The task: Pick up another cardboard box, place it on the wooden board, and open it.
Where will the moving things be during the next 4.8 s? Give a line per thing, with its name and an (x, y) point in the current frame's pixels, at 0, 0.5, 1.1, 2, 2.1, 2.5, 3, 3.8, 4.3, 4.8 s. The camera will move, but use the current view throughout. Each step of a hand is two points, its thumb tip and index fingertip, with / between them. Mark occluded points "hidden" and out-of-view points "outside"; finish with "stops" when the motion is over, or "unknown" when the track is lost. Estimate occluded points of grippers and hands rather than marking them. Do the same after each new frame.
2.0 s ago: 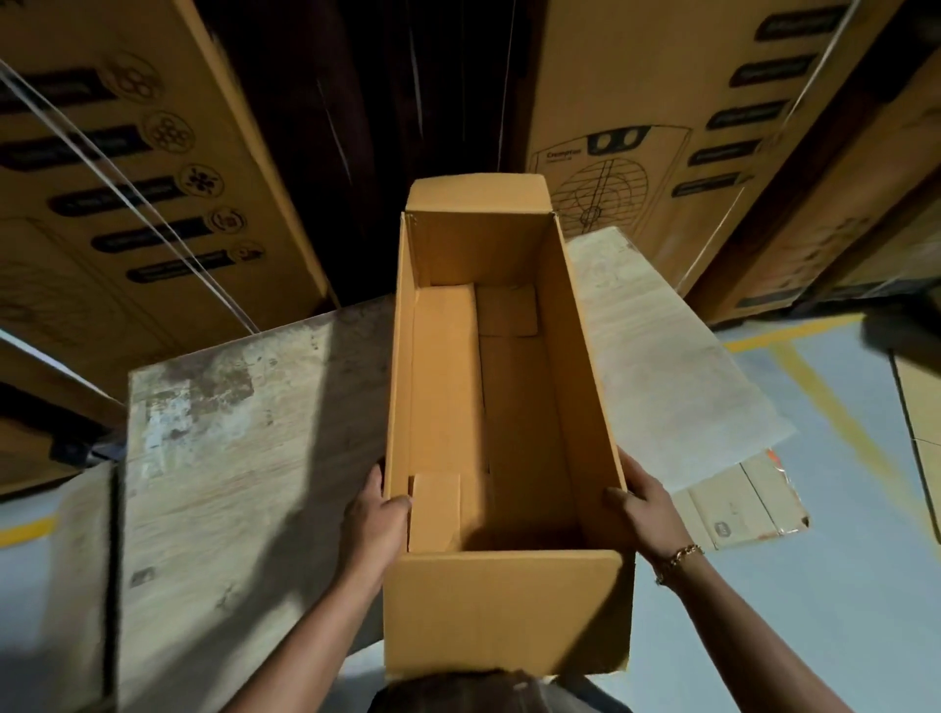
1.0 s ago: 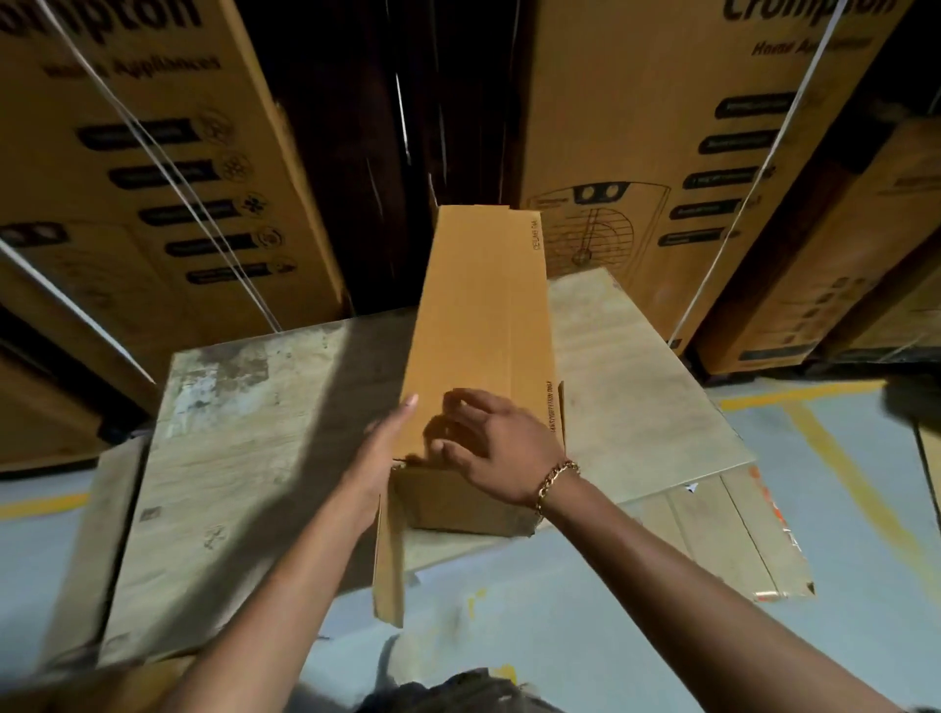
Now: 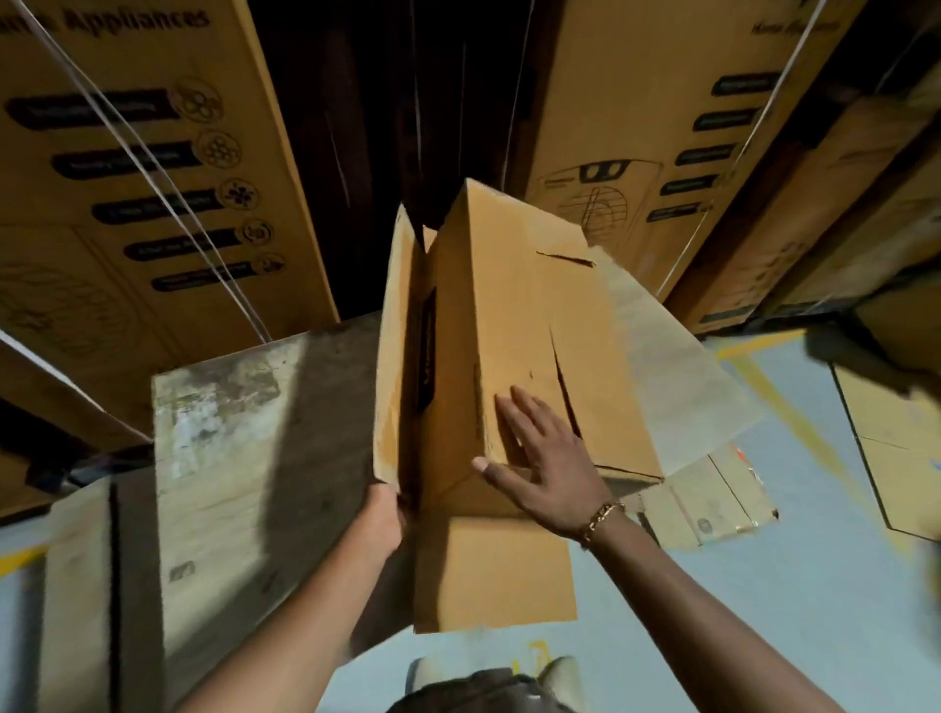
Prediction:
brown Crompton cardboard box: (515, 390) (531, 393) (520, 398) (569, 403) (568, 409) (571, 404) (552, 379) (531, 348) (509, 354) (510, 374)
left hand: (387, 467)/(405, 464) (406, 433)/(380, 418) (541, 497)/(536, 397) (627, 633)/(585, 585) (591, 606)/(543, 580) (473, 459)/(421, 468) (465, 367)/(458, 422) (631, 471)/(621, 408) (405, 461)/(435, 378) (369, 489)/(422, 436)
right hand: (481, 458)/(501, 389) (514, 440)/(558, 380) (553, 444)/(606, 419) (707, 372)/(680, 393) (713, 374)/(682, 388) (751, 419)/(733, 431) (631, 451)/(617, 447) (688, 475)/(704, 426) (557, 465)/(553, 390) (584, 507)/(566, 454)

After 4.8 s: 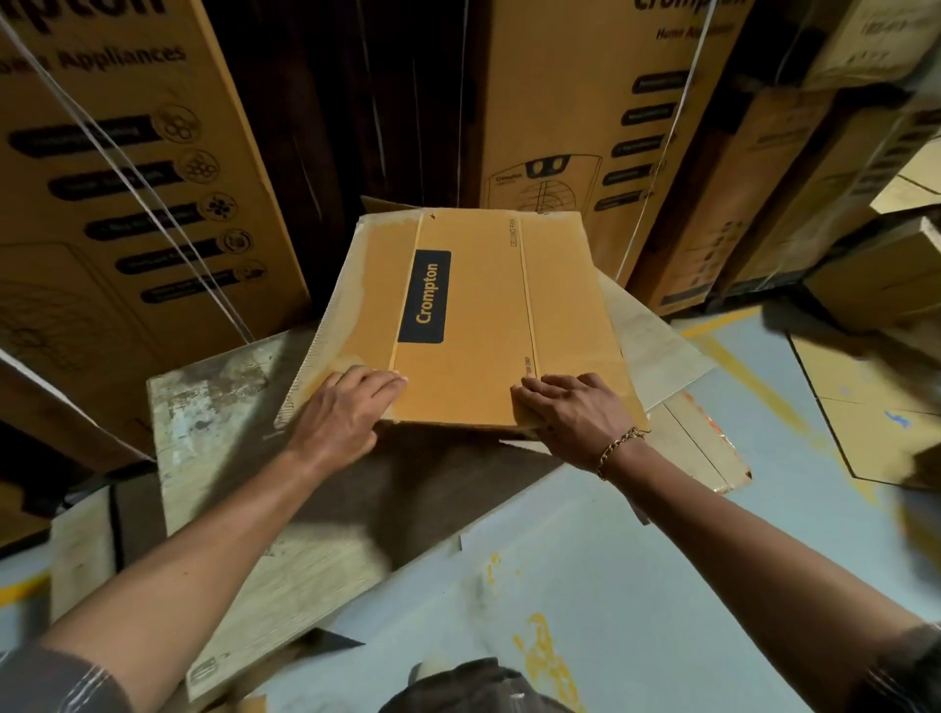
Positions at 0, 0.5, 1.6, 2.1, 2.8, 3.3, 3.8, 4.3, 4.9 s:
brown Crompton cardboard box: (463, 320) (478, 314) (466, 414) (476, 419) (700, 372) (835, 363) (771, 378) (687, 407) (637, 438)
left hand: (352, 431)/(394, 382) (344, 408)/(373, 381) (397, 585)/(362, 543) (378, 498)/(377, 534) (641, 424)/(637, 454) (794, 389)/(782, 399) (759, 379)/(750, 389) (704, 427)/(696, 436) (652, 493)/(651, 494)
right hand: (535, 424)/(517, 384) (667, 364)/(623, 354) (608, 527)/(611, 496) (619, 468)/(623, 492) outside outside outside (818, 401)/(827, 417) (740, 444)/(745, 454)

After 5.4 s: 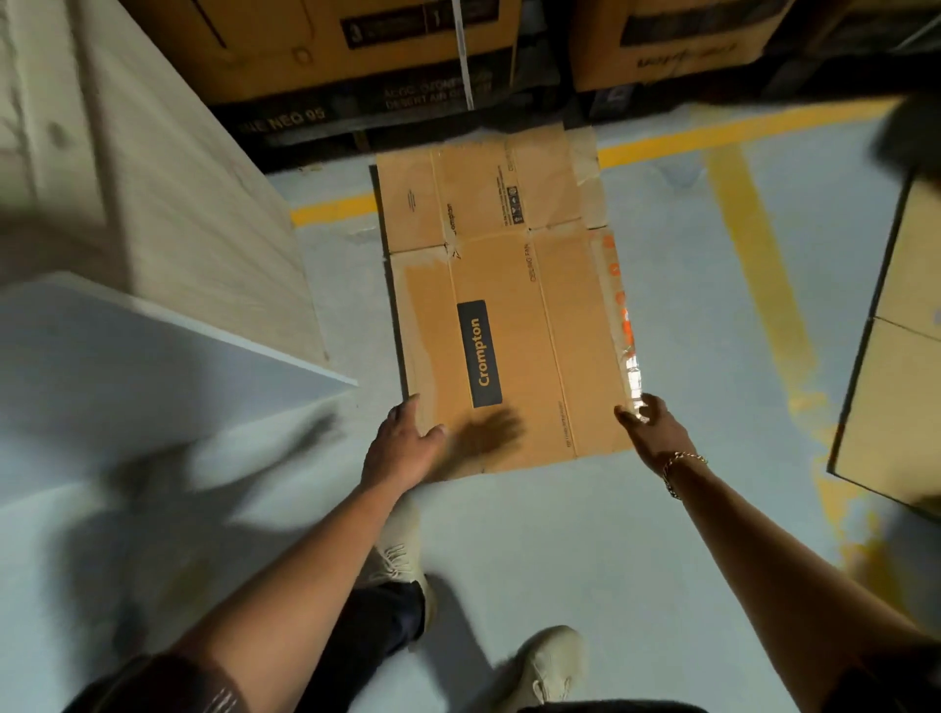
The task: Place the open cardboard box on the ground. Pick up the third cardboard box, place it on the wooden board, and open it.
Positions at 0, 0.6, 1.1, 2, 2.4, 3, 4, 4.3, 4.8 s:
brown Crompton cardboard box: (503, 309) outside stops

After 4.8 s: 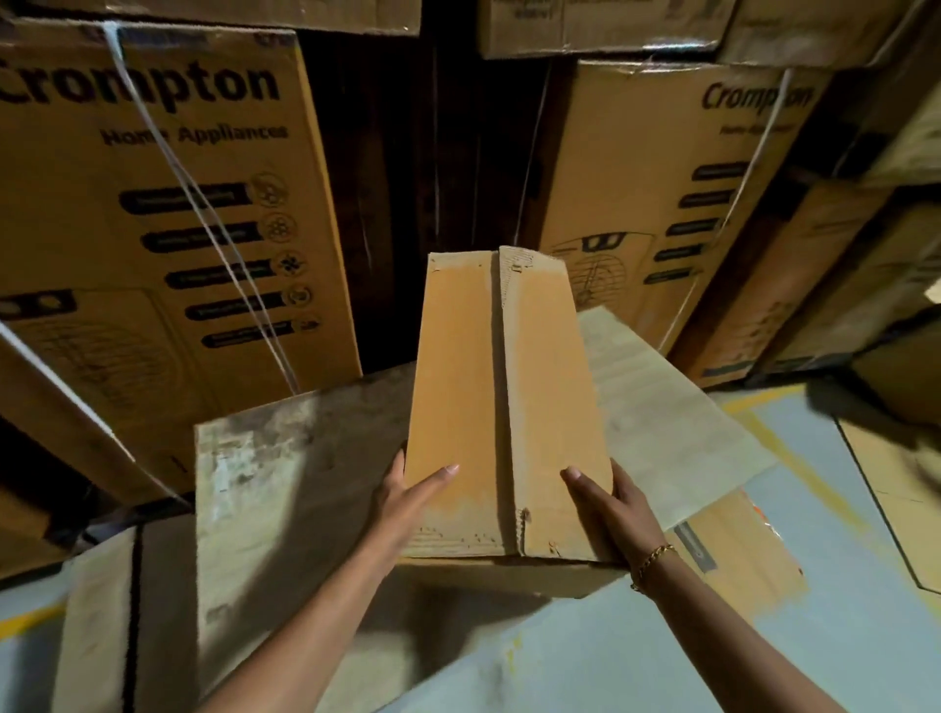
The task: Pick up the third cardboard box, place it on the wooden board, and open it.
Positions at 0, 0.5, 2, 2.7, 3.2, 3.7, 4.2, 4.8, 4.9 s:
brown Crompton cardboard box: (507, 419) (500, 415) (493, 417) (518, 422) (512, 433) (507, 417) (517, 447) (520, 420) (517, 421)
left hand: (455, 462)/(406, 441) (454, 440)/(410, 421) (354, 420)/(342, 374) (418, 425)/(417, 440) (453, 539)/(421, 426) (462, 461)/(419, 406) (443, 396)/(433, 353) stops
right hand: (570, 470)/(584, 454) (533, 437)/(575, 419) (589, 488)/(603, 482) (516, 427)/(537, 428) (543, 529)/(587, 455) (555, 541)/(600, 448) (542, 415)/(564, 379) (519, 304)/(533, 258) (536, 298)/(542, 263)

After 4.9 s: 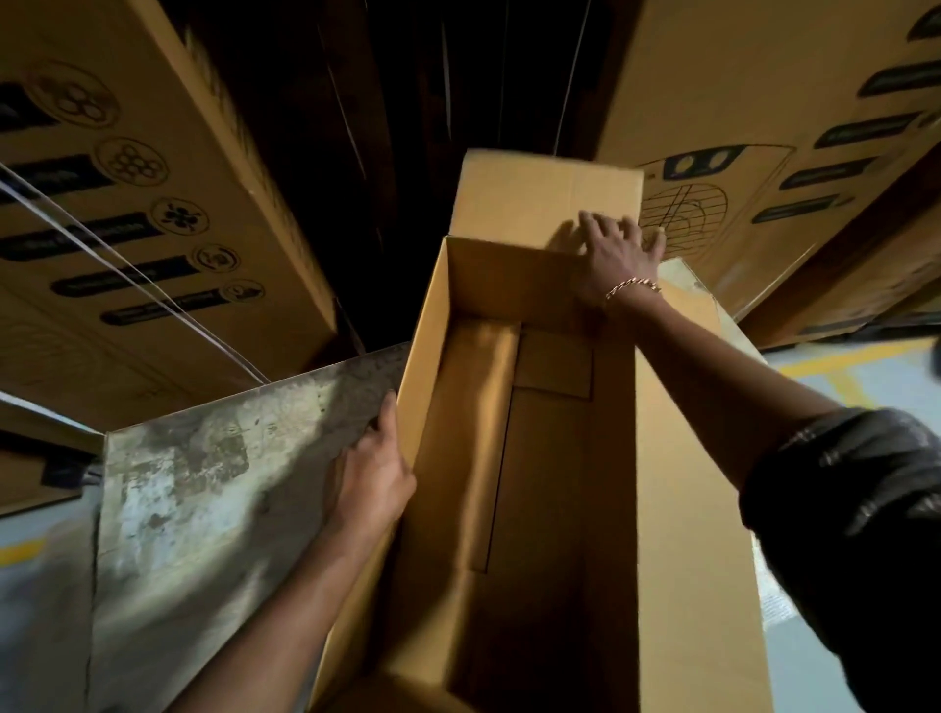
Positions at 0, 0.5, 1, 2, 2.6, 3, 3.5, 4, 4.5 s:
brown Crompton cardboard box: (522, 463) (512, 473) (498, 551) (652, 567) (577, 552) (587, 569) (557, 662) (515, 701) (520, 664)
left hand: (398, 454)/(380, 388) (392, 455)/(382, 389) (391, 528)/(366, 457) (531, 651)/(524, 624) (510, 616)/(480, 555) (496, 595)/(456, 546) (330, 661)/(375, 636) (336, 680)/(328, 621) outside/(527, 649)
right hand: (570, 279)/(589, 216) (603, 319)/(622, 255) (616, 690)/(650, 607) outside/(699, 660) (624, 665)/(637, 563) outside/(668, 617) outside/(555, 634) outside/(520, 679) outside/(626, 652)

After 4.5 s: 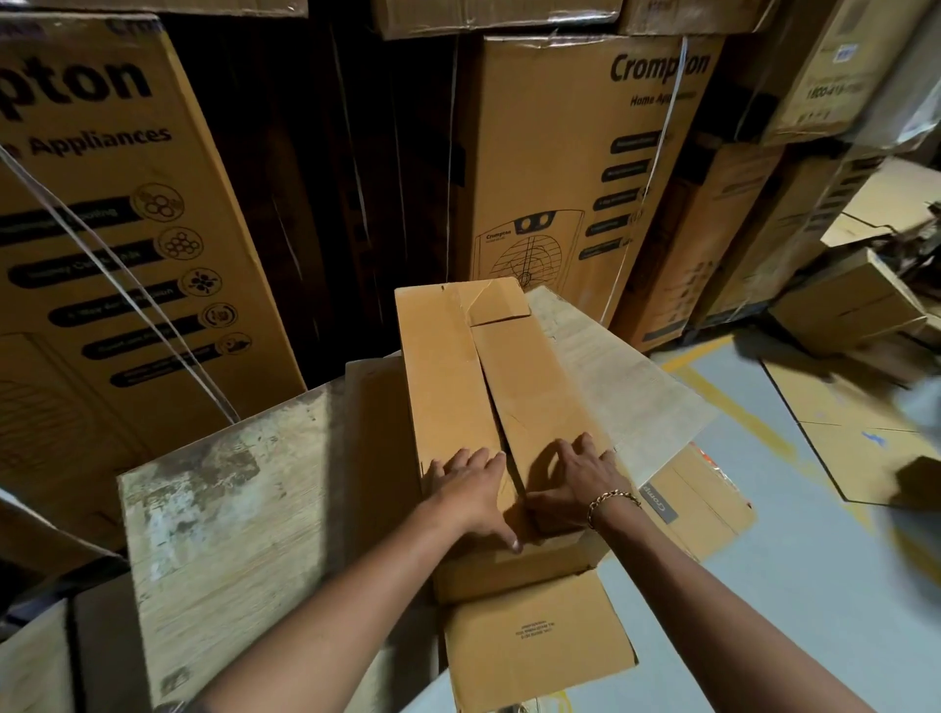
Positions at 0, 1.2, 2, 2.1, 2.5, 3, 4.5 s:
brown Crompton cardboard box: (500, 456) (547, 460) (538, 460) (536, 460) (524, 430) (496, 408) (605, 380)
left hand: (518, 539)/(501, 449) (543, 563)/(546, 513) (452, 498)/(414, 471) (438, 476)/(435, 503) (427, 467)/(435, 526) (480, 386)/(489, 432) (487, 448)/(512, 382)
right hand: (521, 501)/(556, 443) (601, 422)/(584, 443) (617, 408)/(604, 422) (626, 406)/(611, 419) (683, 415)/(663, 417) (580, 404)/(560, 389) (645, 442)/(666, 373)

